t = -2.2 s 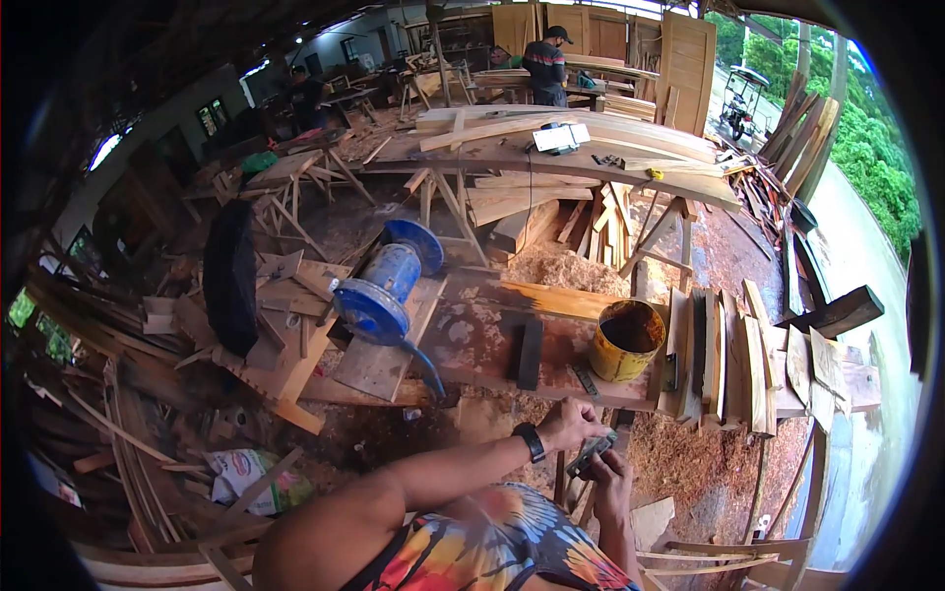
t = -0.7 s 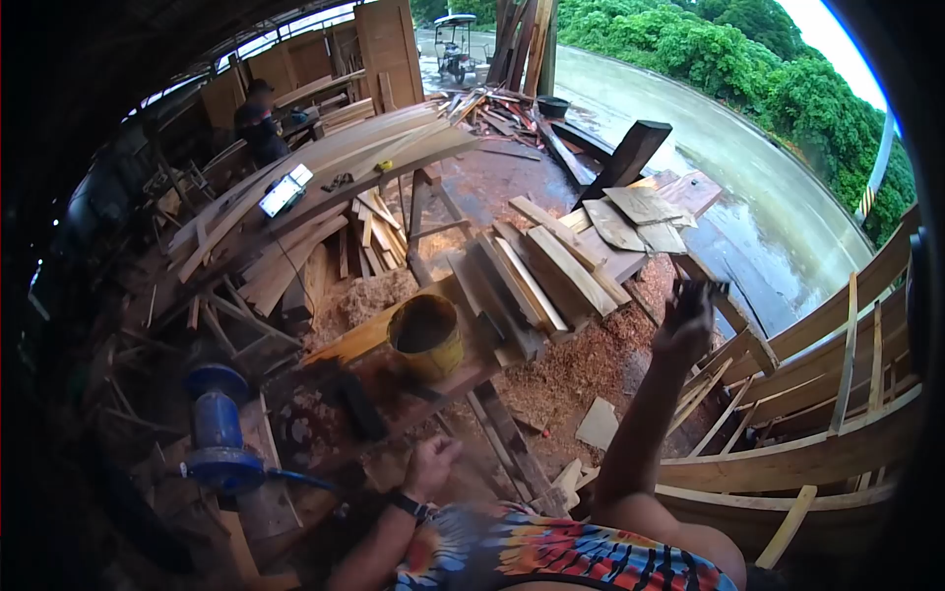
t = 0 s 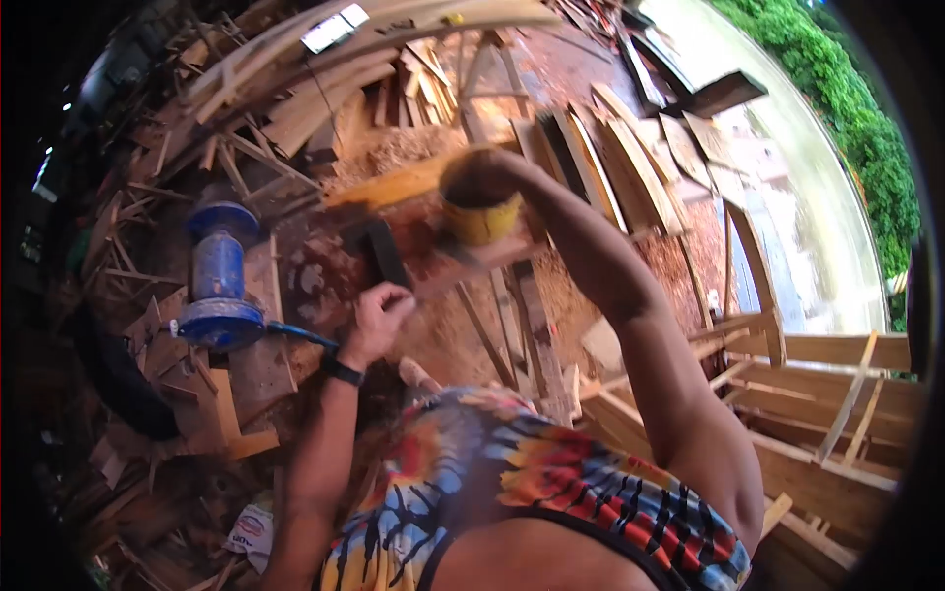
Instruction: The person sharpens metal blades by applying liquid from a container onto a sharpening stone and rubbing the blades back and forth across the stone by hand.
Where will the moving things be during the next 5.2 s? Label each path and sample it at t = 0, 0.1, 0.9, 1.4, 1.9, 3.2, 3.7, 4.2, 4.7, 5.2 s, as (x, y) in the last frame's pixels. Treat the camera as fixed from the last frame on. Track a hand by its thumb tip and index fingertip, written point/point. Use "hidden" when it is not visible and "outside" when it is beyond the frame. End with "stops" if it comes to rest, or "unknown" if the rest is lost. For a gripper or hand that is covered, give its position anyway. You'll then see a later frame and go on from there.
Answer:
flat slotted metal planer blade: hidden hidden hidden (494, 201) (473, 273) (405, 282) (400, 281) (397, 265) (395, 270) (394, 284)
left hand: (411, 299)/(410, 300) (399, 307)/(396, 303) (412, 304)/(409, 302) (436, 307)/(427, 283) (454, 300)/(459, 288) (383, 276)/(380, 273) (377, 305)/(384, 275) (378, 295)/(382, 259) (383, 296)/(381, 263) (384, 303)/(389, 267)
right hand: (464, 192)/(464, 188) (455, 196)/(459, 194) (490, 174)/(499, 171) (498, 198)/(496, 198) (482, 273)/(485, 276) (419, 288)/(426, 296) (420, 316)/(413, 285) (418, 303)/(410, 267) (420, 310)/(408, 274) (404, 302)/(395, 268)

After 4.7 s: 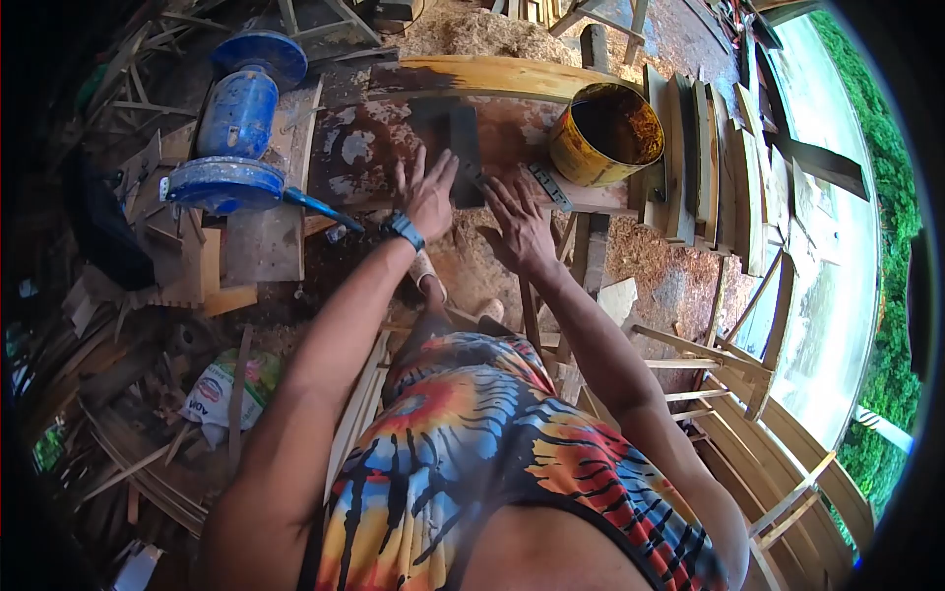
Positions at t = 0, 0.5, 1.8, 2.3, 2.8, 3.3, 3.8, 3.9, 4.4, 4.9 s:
flat slotted metal planer blade: (472, 174) (465, 189) (459, 155) (472, 157) (482, 168) (467, 163) (460, 160) (461, 187) stops
left hand: (444, 196)/(456, 158) (442, 205)/(463, 166) (440, 168)/(445, 134) (440, 176)/(458, 145) (442, 187)/(466, 154) (431, 176)/(455, 148) (426, 180)/(458, 149) (437, 214)/(470, 181) (444, 224)/(468, 190) (444, 221)/(460, 184)
right hand: (486, 232)/(489, 186) (472, 216)/(475, 173) (464, 189)/(473, 151) (477, 207)/(492, 165) (484, 224)/(500, 180) (472, 213)/(487, 168) (466, 203)/(472, 159) (473, 233)/(479, 189) (473, 242)/(479, 197) (470, 223)/(473, 181)

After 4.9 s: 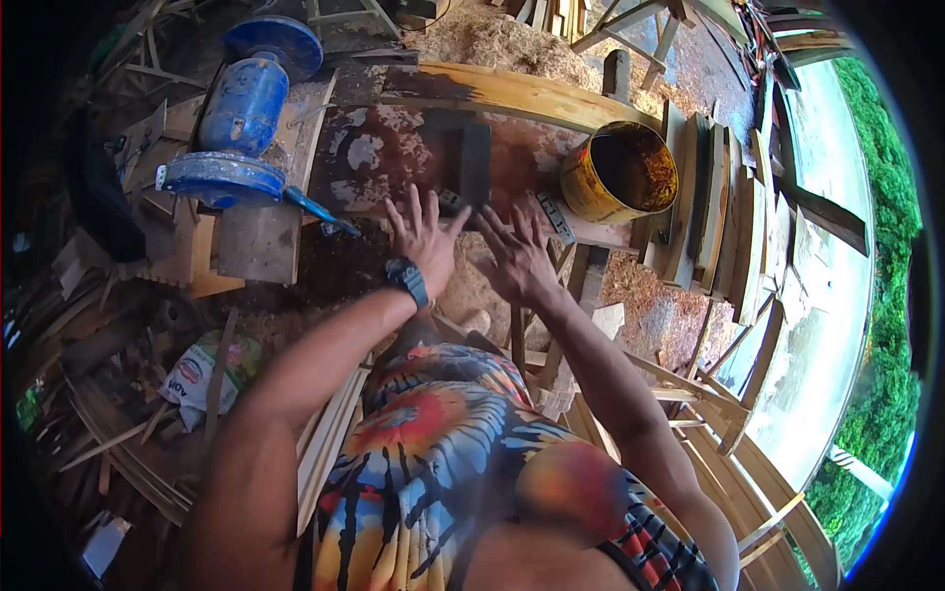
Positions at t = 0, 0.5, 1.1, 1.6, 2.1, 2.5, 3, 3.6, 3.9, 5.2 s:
flat slotted metal planer blade: (462, 207) (473, 216) (483, 207) (492, 200) (485, 191) (476, 196) (463, 176) (454, 151) (477, 206) (493, 233)
left hand: (445, 243)/(466, 207) (449, 242)/(467, 203) (450, 222)/(477, 196) (445, 219)/(481, 189) (448, 204)/(473, 165) (439, 215)/(457, 176) (428, 205)/(440, 161) (422, 187)/(433, 144) (447, 227)/(456, 188) (458, 255)/(474, 217)
right hand: (473, 250)/(480, 207) (480, 268)/(489, 221) (486, 258)/(504, 213) (487, 246)/(505, 207) (483, 242)/(505, 199) (479, 241)/(496, 201) (468, 219)/(486, 179) (463, 198)/(477, 158) (481, 250)/(494, 206) (496, 290)/(509, 248)

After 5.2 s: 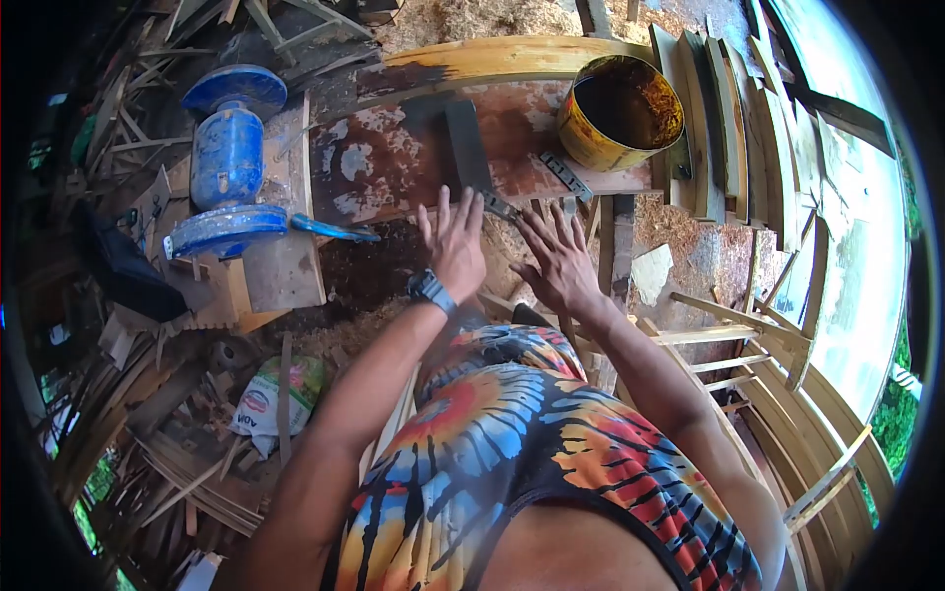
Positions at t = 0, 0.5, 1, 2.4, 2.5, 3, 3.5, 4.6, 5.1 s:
flat slotted metal planer blade: (501, 207) (500, 203) (485, 190) (437, 136) (439, 136) (505, 188) (602, 280) (598, 306) (611, 310)
left hand: (471, 238)/(477, 196) (466, 230)/(474, 184) (457, 215)/(458, 174) (418, 123)/(409, 109) (420, 121)/(413, 107) (441, 173)/(446, 161) (550, 291)/(559, 271) (600, 339)/(595, 268) (582, 305)/(576, 249)
right hand: (517, 265)/(521, 219) (513, 263)/(516, 215) (497, 245)/(504, 196) (456, 188)/(462, 144) (456, 189)/(463, 143) (539, 239)/(550, 192) (600, 293)/(592, 289) (595, 321)/(593, 321) (606, 328)/(602, 323)

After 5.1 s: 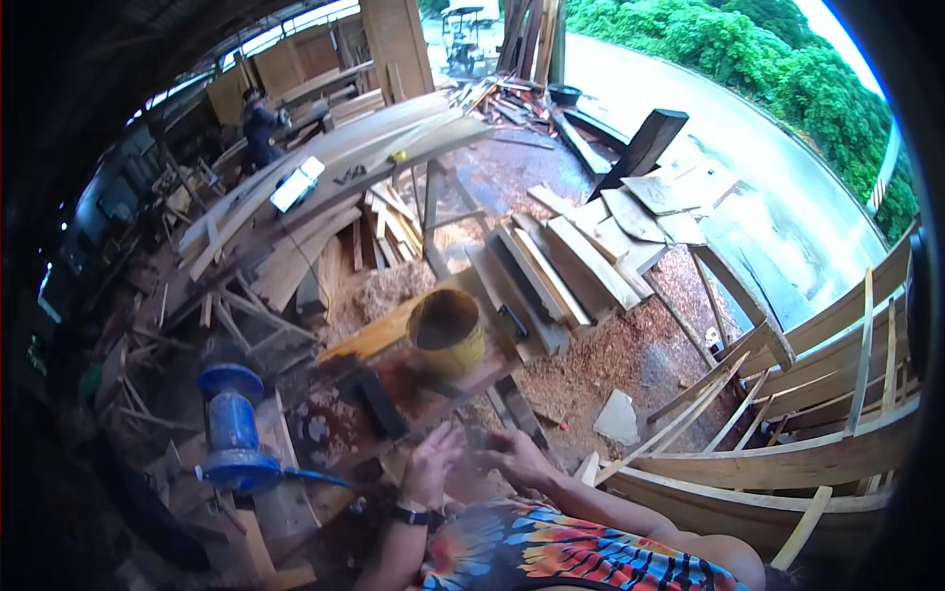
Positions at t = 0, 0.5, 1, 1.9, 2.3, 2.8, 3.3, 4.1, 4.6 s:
flat slotted metal planer blade: (475, 443) (483, 429) (485, 426) (471, 438) (465, 443) (419, 429) (393, 407) stops
left hand: (455, 449)/(448, 424) (479, 462)/(484, 451) (483, 465)/(483, 449) (493, 460)/(488, 439) (485, 459)/(474, 433) (377, 419)/(376, 405) (382, 408)/(384, 405) stops
right hand: (477, 455)/(478, 455) (486, 444)/(488, 438) (494, 445)/(496, 436) (488, 456)/(490, 439) (470, 453)/(469, 446) (417, 427)/(425, 427) (403, 412)/(402, 409) (410, 339)/(409, 339) (398, 410)/(402, 402)

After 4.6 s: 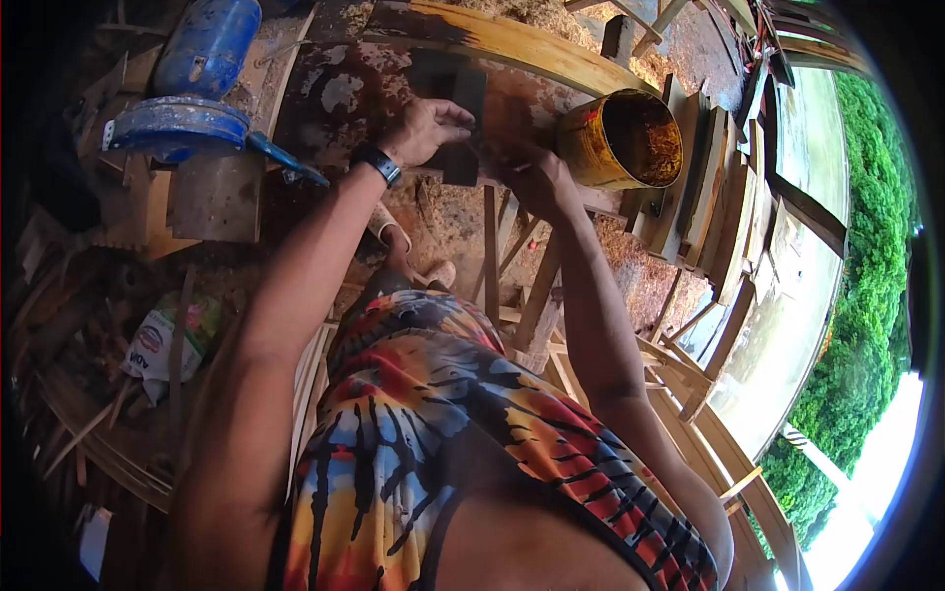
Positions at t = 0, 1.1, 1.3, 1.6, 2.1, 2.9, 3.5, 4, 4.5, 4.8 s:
flat slotted metal planer blade: (489, 148) (468, 145) (463, 121) (477, 178) (475, 175) (459, 125) (463, 127) (462, 128) (466, 136) (466, 100)
left hand: (468, 137)/(471, 122) (450, 124)/(458, 113) (445, 99)/(452, 89) (456, 156)/(464, 144) (457, 150)/(461, 139) (438, 102)/(442, 92) (442, 106)/(447, 97) (440, 106)/(444, 96) (443, 110)/(447, 101) (441, 74)/(449, 62)
right hand: (496, 165)/(504, 157) (482, 171)/(493, 174) (479, 144)/(487, 147) (490, 200)/(497, 203) (486, 198)/(493, 199) (476, 144)/(482, 145) (480, 148)/(482, 147) (479, 148)/(483, 147) (479, 153)/(486, 152) (477, 118)/(485, 122)

